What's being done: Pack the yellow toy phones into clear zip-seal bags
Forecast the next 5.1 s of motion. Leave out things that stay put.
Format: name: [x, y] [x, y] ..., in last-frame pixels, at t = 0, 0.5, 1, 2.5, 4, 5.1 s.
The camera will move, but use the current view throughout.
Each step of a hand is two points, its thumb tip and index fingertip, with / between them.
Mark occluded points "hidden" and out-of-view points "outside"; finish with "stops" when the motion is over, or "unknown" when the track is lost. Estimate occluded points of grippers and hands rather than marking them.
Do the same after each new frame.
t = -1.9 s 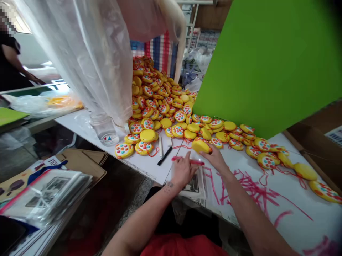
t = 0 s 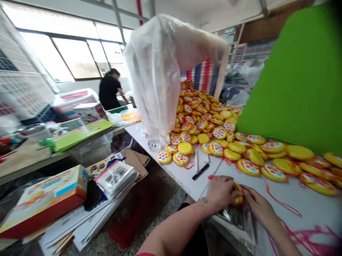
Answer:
yellow toy phone: [238, 194] [235, 215] [237, 213] [240, 210] hidden hidden
yellow toy phone: [248, 167] [248, 167] [248, 167] [248, 167] [248, 167] [270, 188]
left hand: [239, 192]/[235, 189] [244, 201]/[239, 193] [231, 185]/[227, 187] [235, 191]/[232, 190] [238, 202]/[234, 193] [233, 193]/[230, 188]
right hand: [244, 190]/[239, 186] [248, 191]/[249, 183] [266, 193]/[265, 184] [258, 194]/[254, 194] [289, 182]/[289, 173] [272, 195]/[270, 180]

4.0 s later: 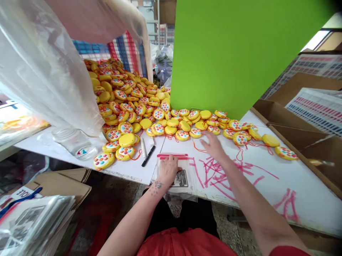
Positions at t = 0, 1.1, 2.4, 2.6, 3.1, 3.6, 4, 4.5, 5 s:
yellow toy phone: [182, 135] [194, 147] [180, 166] [180, 180] [181, 176] stops
left hand: [179, 168]/[176, 163] [176, 163]/[173, 160] [180, 162]/[179, 163] [180, 159]/[179, 159] [175, 160]/[173, 162] [178, 163]/[184, 159] [173, 161]/[174, 160] [174, 163]/[173, 163] [172, 164]/[172, 164]
right hand: [201, 139]/[200, 133] [194, 152]/[192, 143] [188, 159]/[185, 154] [189, 156]/[189, 148] [194, 155]/[194, 145] [181, 155]/[174, 143] [217, 147]/[215, 146] [203, 162]/[200, 164] [210, 157]/[208, 154]

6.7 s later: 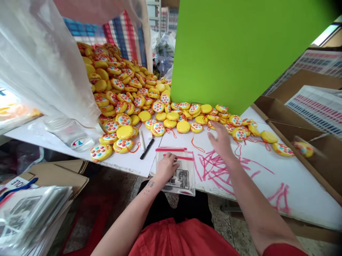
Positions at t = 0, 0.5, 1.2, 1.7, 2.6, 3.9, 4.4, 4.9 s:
yellow toy phone: [183, 127] [181, 128] [197, 153] [189, 149] [179, 176] [183, 178] [180, 172] [180, 172]
left hand: [177, 164]/[177, 161] [179, 165]/[176, 162] [180, 164]/[177, 162] [180, 161]/[178, 161] [182, 156]/[179, 155] [182, 162]/[186, 160] [172, 157]/[174, 156] [174, 158]/[175, 159]
right hand: [210, 133]/[211, 123] [180, 127]/[184, 120] [199, 156]/[204, 146] [192, 151]/[197, 146] [191, 154]/[188, 149] [187, 153]/[182, 147] [212, 143]/[209, 143] [212, 144]/[208, 138]

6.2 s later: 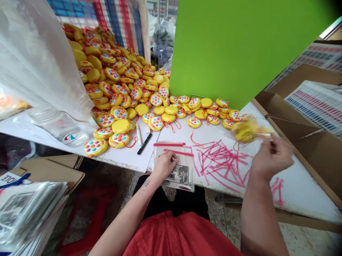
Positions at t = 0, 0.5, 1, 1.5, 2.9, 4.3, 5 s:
yellow toy phone: [194, 122] [194, 122] [187, 133] [192, 141] [177, 157] [180, 170] [178, 165]
left hand: [177, 160]/[176, 160] [181, 161]/[177, 158] [181, 160]/[179, 158] [178, 156]/[173, 142] [176, 157]/[177, 158] [177, 154]/[182, 151] [171, 152]/[170, 151]
right hand: [262, 141]/[271, 133] [193, 125]/[196, 118] [184, 139]/[185, 127] [194, 147]/[192, 136] [189, 155]/[186, 143] [180, 147]/[175, 136] [217, 140]/[216, 132]

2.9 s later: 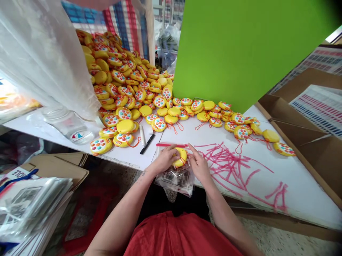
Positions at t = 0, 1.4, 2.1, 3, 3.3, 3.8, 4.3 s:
yellow toy phone: [180, 157] [182, 170] [181, 165] [182, 165] [182, 165] [311, 133] hidden
clear plastic bag: [176, 173] [179, 173] [180, 168] [180, 170] [180, 169] [308, 134] hidden
left hand: [178, 157]/[179, 158] [180, 154]/[185, 152] [174, 152]/[173, 151] [171, 155]/[173, 157] [170, 152]/[167, 159] [182, 165]/[182, 159] [174, 156]/[174, 156]
right hand: [191, 156]/[188, 144] [183, 147]/[178, 136] [220, 142]/[218, 134] [197, 153]/[196, 153] [192, 150]/[192, 147] [275, 145]/[290, 140] [171, 124]/[169, 119]

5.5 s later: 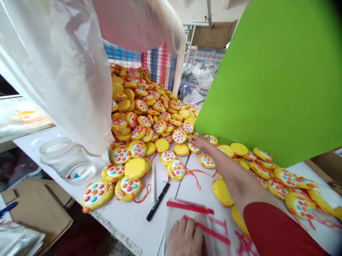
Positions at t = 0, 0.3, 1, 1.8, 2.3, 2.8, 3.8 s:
yellow toy phone: [223, 192] [223, 192] [223, 192] [228, 224] [210, 233] [214, 224] [214, 224]
clear plastic bag: [200, 238] [200, 238] [200, 238] [196, 250] [196, 255] [195, 252] [197, 255]
yellow toy phone: [194, 147] [204, 161] [206, 163] hidden hidden hidden hidden
left hand: [194, 232]/[196, 232] [197, 236]/[200, 232] [202, 239]/[199, 237] [211, 252]/[210, 247] [211, 255]/[208, 250] outside/[206, 250] outside/[205, 249]
right hand: [188, 138]/[194, 133] [198, 157]/[198, 153] [208, 171]/[202, 156] [248, 247]/[242, 217] [206, 222]/[196, 214] [230, 229]/[218, 214] [227, 240]/[216, 215]

